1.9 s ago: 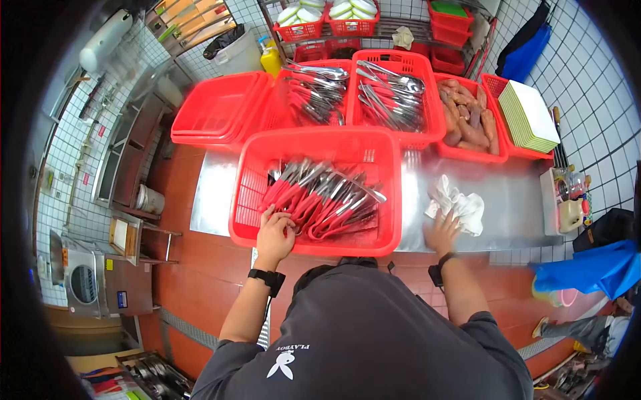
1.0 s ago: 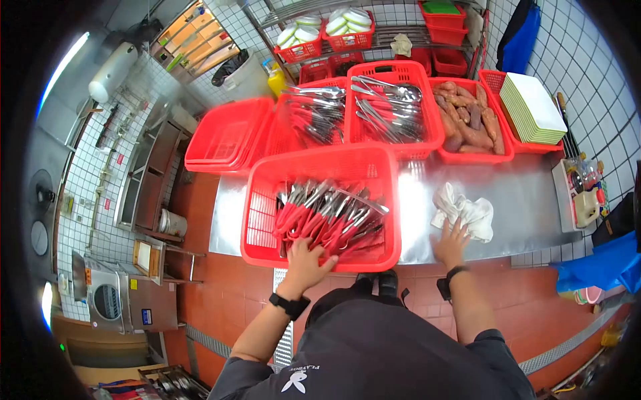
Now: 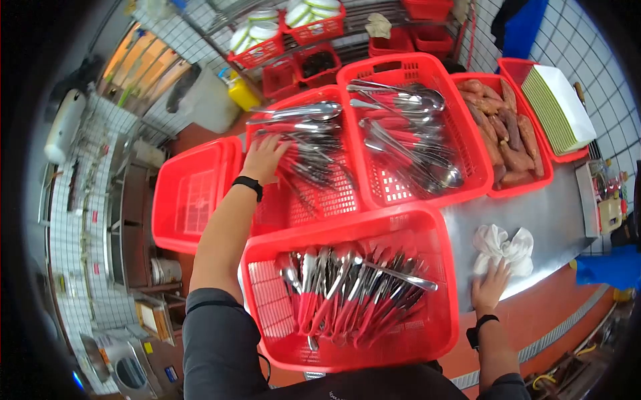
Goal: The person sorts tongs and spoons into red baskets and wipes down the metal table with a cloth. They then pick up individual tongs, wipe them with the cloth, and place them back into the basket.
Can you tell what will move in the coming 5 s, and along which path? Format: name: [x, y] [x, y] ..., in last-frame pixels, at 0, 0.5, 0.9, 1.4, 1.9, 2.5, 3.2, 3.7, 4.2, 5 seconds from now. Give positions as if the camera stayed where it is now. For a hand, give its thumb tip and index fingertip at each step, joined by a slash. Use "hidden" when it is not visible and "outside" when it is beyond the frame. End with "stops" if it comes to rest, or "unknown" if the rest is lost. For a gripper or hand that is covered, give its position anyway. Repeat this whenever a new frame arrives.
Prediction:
bunch of red-handled tongs: [298, 148] [305, 153] [308, 163] [314, 169] [308, 169] [308, 120] [411, 152] stops
bunch of red-handled tongs: hidden hidden hidden hidden hidden [326, 185] [326, 185] [323, 178] [324, 184] [282, 167]
left hand: [278, 180]/[288, 143] [283, 183]/[291, 146] [285, 194]/[302, 154] [294, 192]/[304, 164] [278, 182]/[295, 162] [260, 155]/[279, 96] [326, 153]/[337, 130] [302, 200]/[309, 151] [304, 207]/[313, 162] [265, 203]/[265, 146]

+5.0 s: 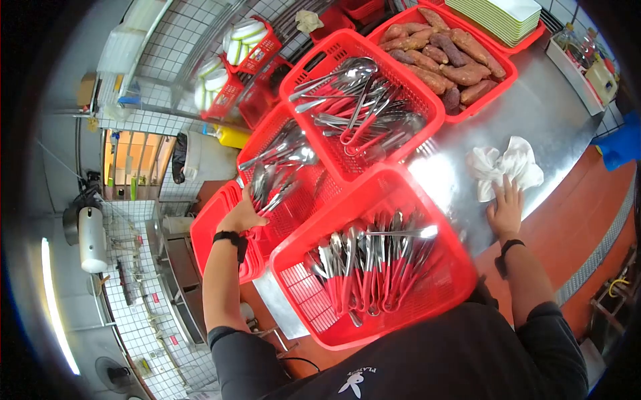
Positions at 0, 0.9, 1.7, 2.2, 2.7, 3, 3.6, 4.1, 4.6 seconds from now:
bunch of red-handled tongs: [268, 188] [366, 118] stops
bunch of steel spoons and tongs: [277, 148] [277, 148] [277, 148] [286, 147] [290, 155] [295, 156] [280, 158] [230, 148] [312, 62]
left hand: [267, 221]/[248, 179] [324, 144]/[312, 113] [310, 221]/[310, 195] [283, 174]/[274, 141] [286, 181]/[279, 147] [285, 181]/[281, 153] [271, 188]/[261, 163] [233, 183]/[208, 156] [307, 94]/[285, 65]

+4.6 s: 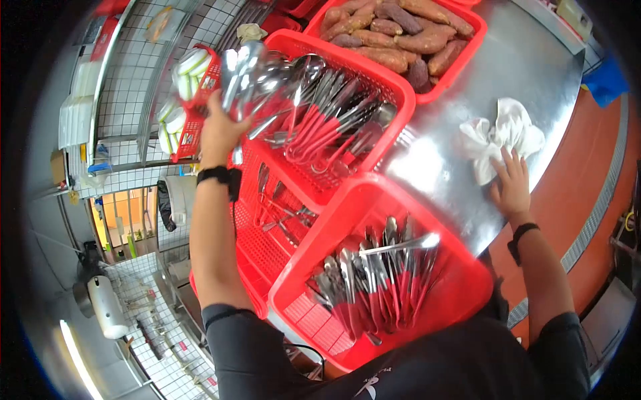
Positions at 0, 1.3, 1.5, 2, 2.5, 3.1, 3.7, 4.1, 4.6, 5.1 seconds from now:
bunch of steel spoons and tongs: [245, 80] [271, 94] stops
red-handled tongs with a steel spoon: [267, 193] [265, 193] [263, 194] [260, 190] [265, 190] [261, 191] [248, 202] [207, 201] [289, 105] [299, 106]
left hand: [249, 119]/[217, 94] [273, 221]/[261, 208] [257, 217]/[247, 215] [276, 217]/[248, 190] [283, 216]/[264, 205] [270, 213]/[258, 208] [256, 225]/[247, 230] [221, 236]/[210, 239] [316, 146]/[297, 130] [318, 295]/[299, 285]

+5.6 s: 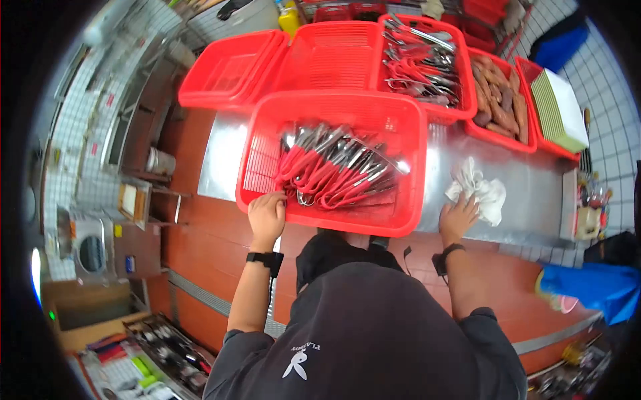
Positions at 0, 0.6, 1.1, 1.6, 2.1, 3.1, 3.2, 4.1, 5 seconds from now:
white cloth: [477, 193] [468, 208] [445, 242] [493, 225] [463, 204] [472, 199] [469, 199] [470, 188] [469, 189]
left hand: [281, 203]/[282, 199] [282, 203]/[283, 204] [285, 204]/[287, 200] [284, 203]/[287, 199] [283, 203]/[283, 201] [285, 201]/[285, 198] [285, 201]/[285, 197] [391, 76]/[387, 62] [303, 188]/[299, 185]
right hand: [452, 205]/[464, 191] [439, 223]/[443, 227] [407, 259]/[412, 263] [525, 250]/[527, 228] [423, 240]/[424, 240] [488, 196]/[505, 181] [477, 194]/[499, 182] [433, 206]/[465, 181] [441, 196]/[460, 185]

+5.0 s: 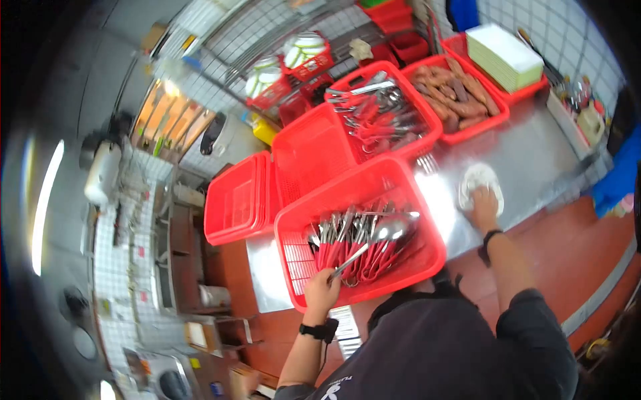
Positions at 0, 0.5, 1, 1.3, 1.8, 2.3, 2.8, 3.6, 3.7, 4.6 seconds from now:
white cloth: [481, 188] [473, 211] [375, 251] [361, 268] [356, 263] [363, 256] [362, 255] [378, 241] [361, 253] [356, 249]
long steel serving spoon: [369, 245] [350, 246] [349, 282] [351, 284] [355, 281] [359, 283] [354, 287] [355, 267] [347, 277] [353, 267]
left hand: [339, 275]/[335, 274] [333, 282]/[334, 281] [344, 288]/[343, 286] [345, 290]/[344, 288] [347, 290]/[345, 288] [347, 292]/[345, 290] [346, 294]/[343, 292] [344, 288]/[346, 287] [343, 289]/[345, 289] [338, 288]/[344, 286]
right hand: [460, 213]/[470, 192] [477, 198]/[470, 195] [394, 253]/[400, 210] [375, 265]/[370, 244] [374, 274]/[365, 253] [391, 273]/[377, 250] [395, 268]/[375, 254] [382, 230]/[383, 222] [360, 246]/[358, 235] [355, 241]/[350, 231]

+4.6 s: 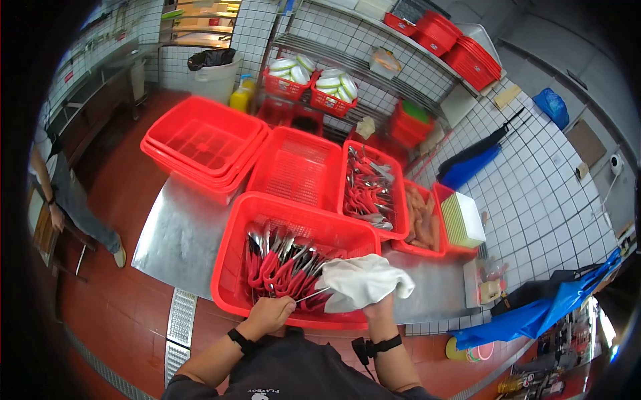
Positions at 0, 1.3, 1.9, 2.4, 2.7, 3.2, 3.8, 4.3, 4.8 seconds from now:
white cloth: [365, 281] [429, 289] [401, 294] [399, 295] [403, 293] [404, 292] [404, 272] [349, 287] [348, 283]
long steel serving spoon: [319, 293] [321, 272] hidden hidden hidden hidden hidden hidden hidden
red-handled steel tongs: hidden hidden hidden [387, 225] [361, 208] [259, 187] [279, 273] [324, 261] [325, 251]
left hand: [293, 305]/[292, 305] [296, 293]/[293, 296] [385, 227]/[388, 211] [386, 227]/[385, 220] [360, 205]/[363, 201] [224, 164]/[216, 151] [264, 245]/[266, 247] [327, 251]/[328, 248] [335, 281]/[331, 264]
right hand: [374, 275]/[364, 265] [451, 292]/[446, 289] [380, 299]/[390, 298] [378, 298]/[388, 297] [383, 295]/[393, 294] [385, 299]/[393, 297] [418, 273]/[408, 264] [346, 308]/[345, 295] [338, 300]/[340, 278]

